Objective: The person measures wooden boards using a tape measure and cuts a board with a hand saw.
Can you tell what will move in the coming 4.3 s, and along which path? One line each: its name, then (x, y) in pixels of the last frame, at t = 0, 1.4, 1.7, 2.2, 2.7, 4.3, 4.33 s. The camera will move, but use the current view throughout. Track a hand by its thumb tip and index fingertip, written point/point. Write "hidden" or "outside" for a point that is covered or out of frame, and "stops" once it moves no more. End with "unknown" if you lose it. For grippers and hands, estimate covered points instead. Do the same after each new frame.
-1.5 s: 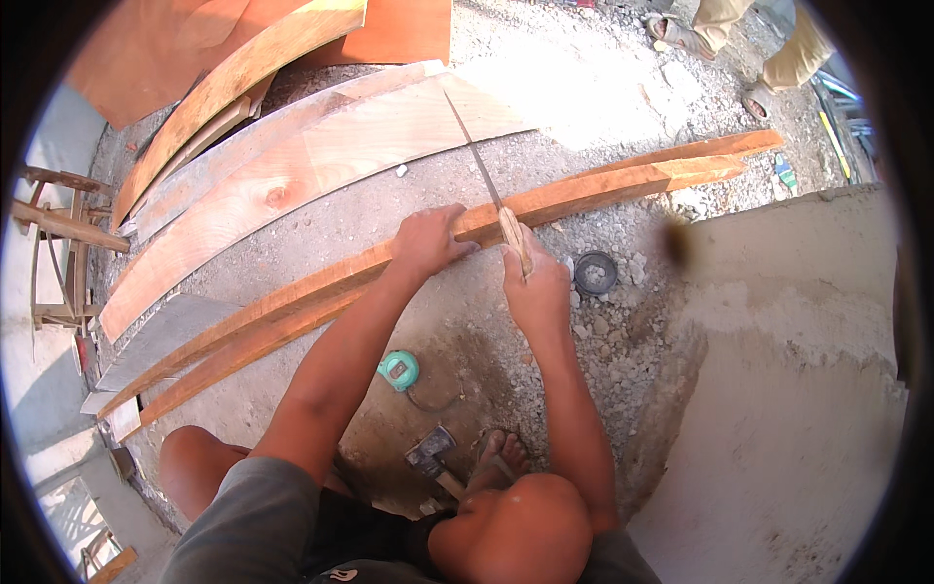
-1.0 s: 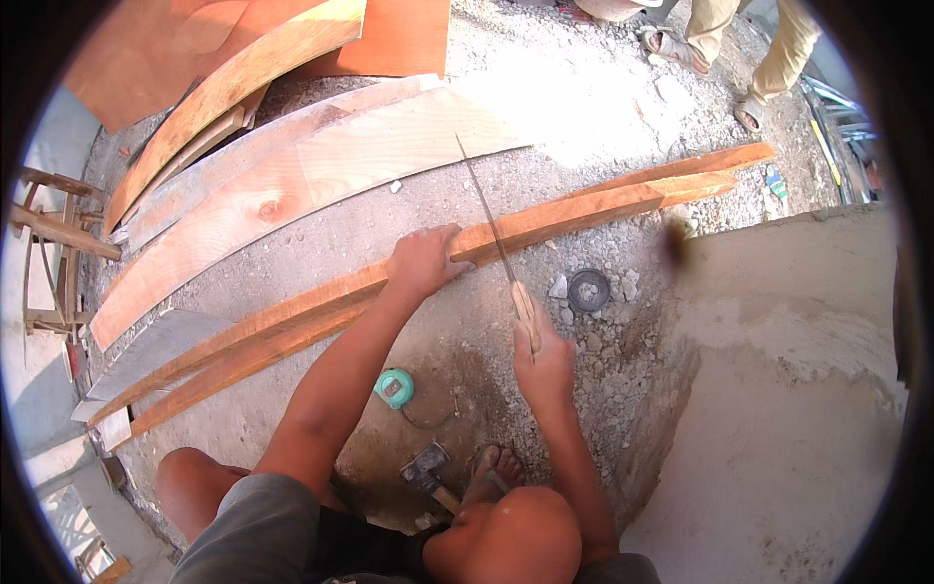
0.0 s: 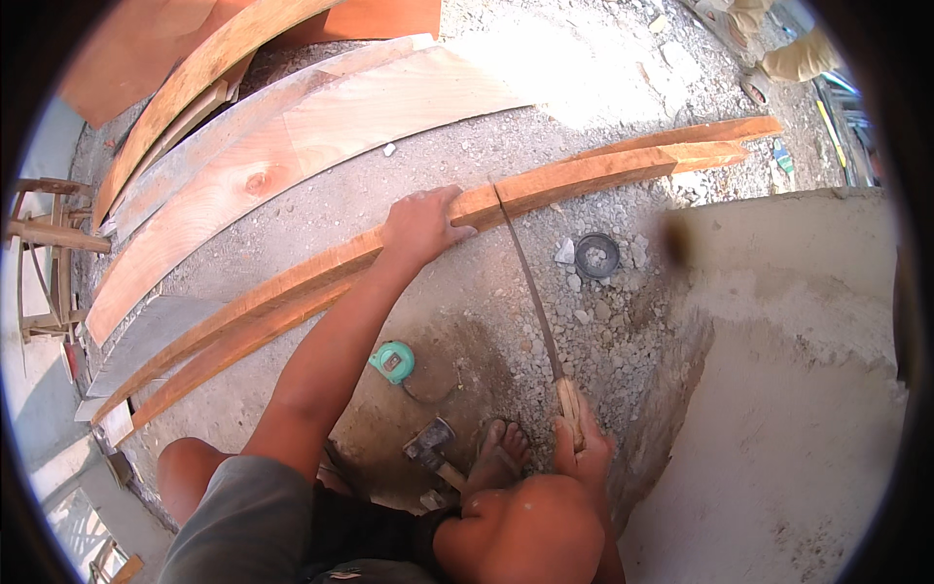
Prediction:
hand saw with wooden handle: (544, 324) (499, 206) (498, 203) (499, 204) (531, 278) (522, 270) (529, 296)
long wooden beam: (397, 232) (431, 220) (426, 221) (417, 222) (392, 235) stops
right hand: (559, 402)/(570, 369) (508, 261)/(514, 229) (501, 261)/(518, 231) (504, 272)/(523, 239) (552, 356)/(566, 321) (543, 354)/(556, 321) (550, 378)/(564, 347)

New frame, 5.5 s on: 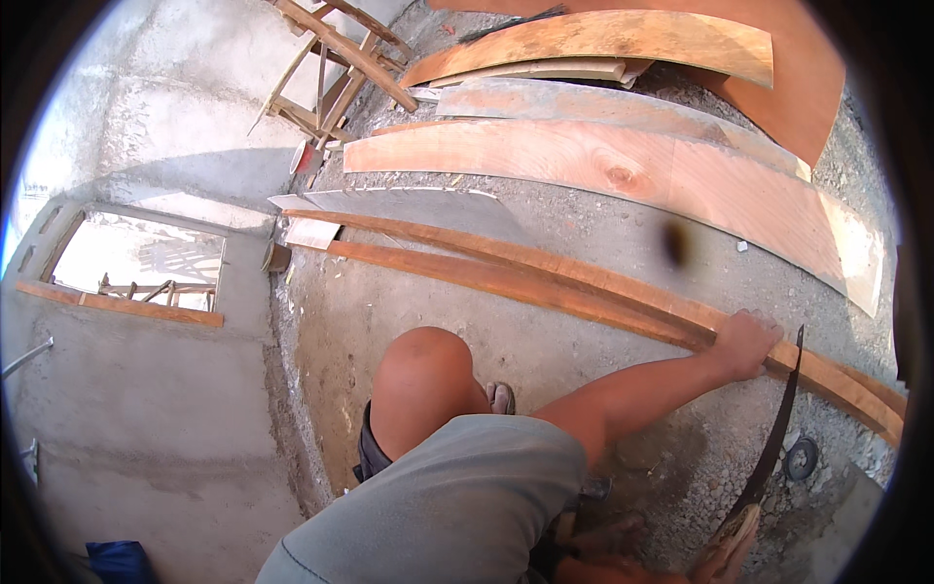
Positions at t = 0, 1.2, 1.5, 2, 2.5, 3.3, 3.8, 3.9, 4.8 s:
hand saw with wooden handle: (775, 438) (750, 470) (798, 358) (800, 367) (800, 359) (783, 374) (774, 401) (770, 407) (793, 370)
long wooden beam: (664, 305) (702, 311) (709, 322) (714, 324) (712, 325) (700, 318) (698, 336) (697, 338) (697, 331)
left hand: (757, 368)/(766, 338) (750, 360)/(754, 325) (757, 366)/(762, 331) (755, 370)/(760, 332) (754, 364)/(759, 332) (742, 364)/(747, 328) (735, 374)/(748, 343) (737, 377)/(750, 344) (741, 376)/(759, 334)
right hand: (742, 514)/(769, 492) (710, 542)/(740, 521) (775, 426)/(797, 405) (772, 428)/(795, 410) (763, 435)/(785, 416) (746, 440)/(775, 420) (735, 459)/(763, 442) (730, 467)/(757, 449) (767, 424)/(789, 403)

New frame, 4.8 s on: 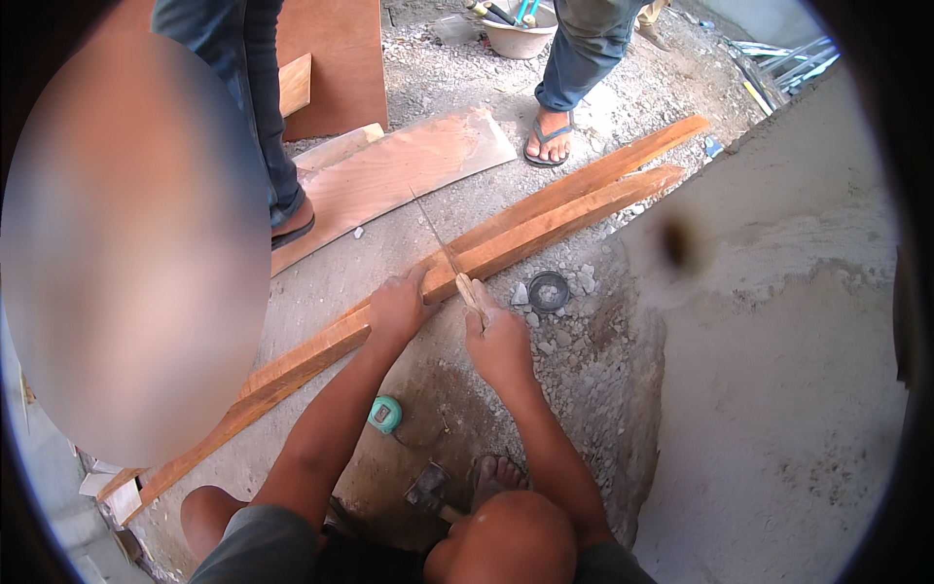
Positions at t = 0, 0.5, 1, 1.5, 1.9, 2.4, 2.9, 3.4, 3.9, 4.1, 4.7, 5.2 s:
hand saw with wooden handle: (451, 261) (454, 268) (454, 269) (455, 270) (455, 269) (458, 270) (468, 308) (501, 350) (517, 368) (457, 260) (449, 248) (460, 280)
long wooden beam: (374, 317) (370, 316) (371, 322) (377, 316) (377, 317) (380, 316) (371, 321) (372, 319) (354, 327) (351, 326) (351, 324) (365, 321)
left hand: (439, 306)/(422, 268) (435, 305)/(419, 276) (441, 305)/(420, 277) (444, 308)/(422, 276) (444, 308)/(424, 276) (443, 306)/(424, 276) (446, 306)/(425, 274) (444, 307)/(423, 279) (458, 301)/(441, 276) (452, 299)/(436, 270) (449, 298)/(433, 270) (456, 300)/(441, 268)
right hand: (472, 311)/(477, 281) (467, 314)/(477, 285) (467, 318)/(477, 287) (470, 317)/(480, 288) (472, 318)/(481, 288) (478, 332)/(485, 302) (505, 364)/(510, 333) (535, 421)/(540, 390) (533, 422)/(528, 396) (506, 317)/(506, 290) (496, 307)/(498, 279) (501, 347)/(506, 318)

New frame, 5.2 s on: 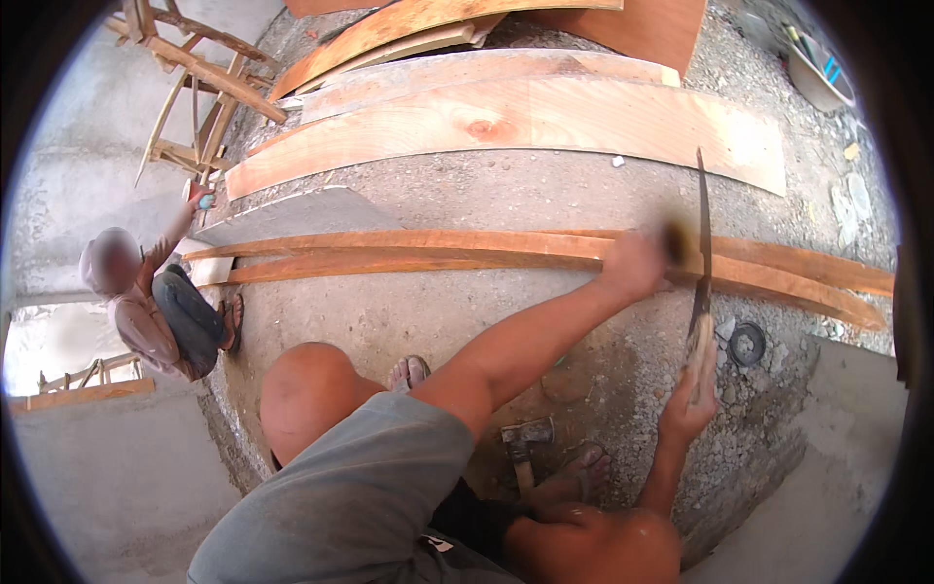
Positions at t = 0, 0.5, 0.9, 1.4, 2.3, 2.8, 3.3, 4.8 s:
hand saw with wooden handle: (705, 280) (686, 348) (679, 390) (682, 336) (704, 258) (693, 293) (681, 352) (684, 347)
left hand: (675, 288)/(679, 249) (668, 288)/(668, 244) (665, 281)/(661, 236) (661, 280)/(658, 233) (667, 282)/(658, 238) (668, 279)/(661, 233) stops
right hand: (699, 370)/(717, 345) (673, 425)/(694, 404) (656, 460)/(676, 438) (664, 424)/(684, 400) (692, 345)/(709, 321) (681, 376)/(700, 353) (662, 425)/(682, 403) (674, 417)/(695, 389)

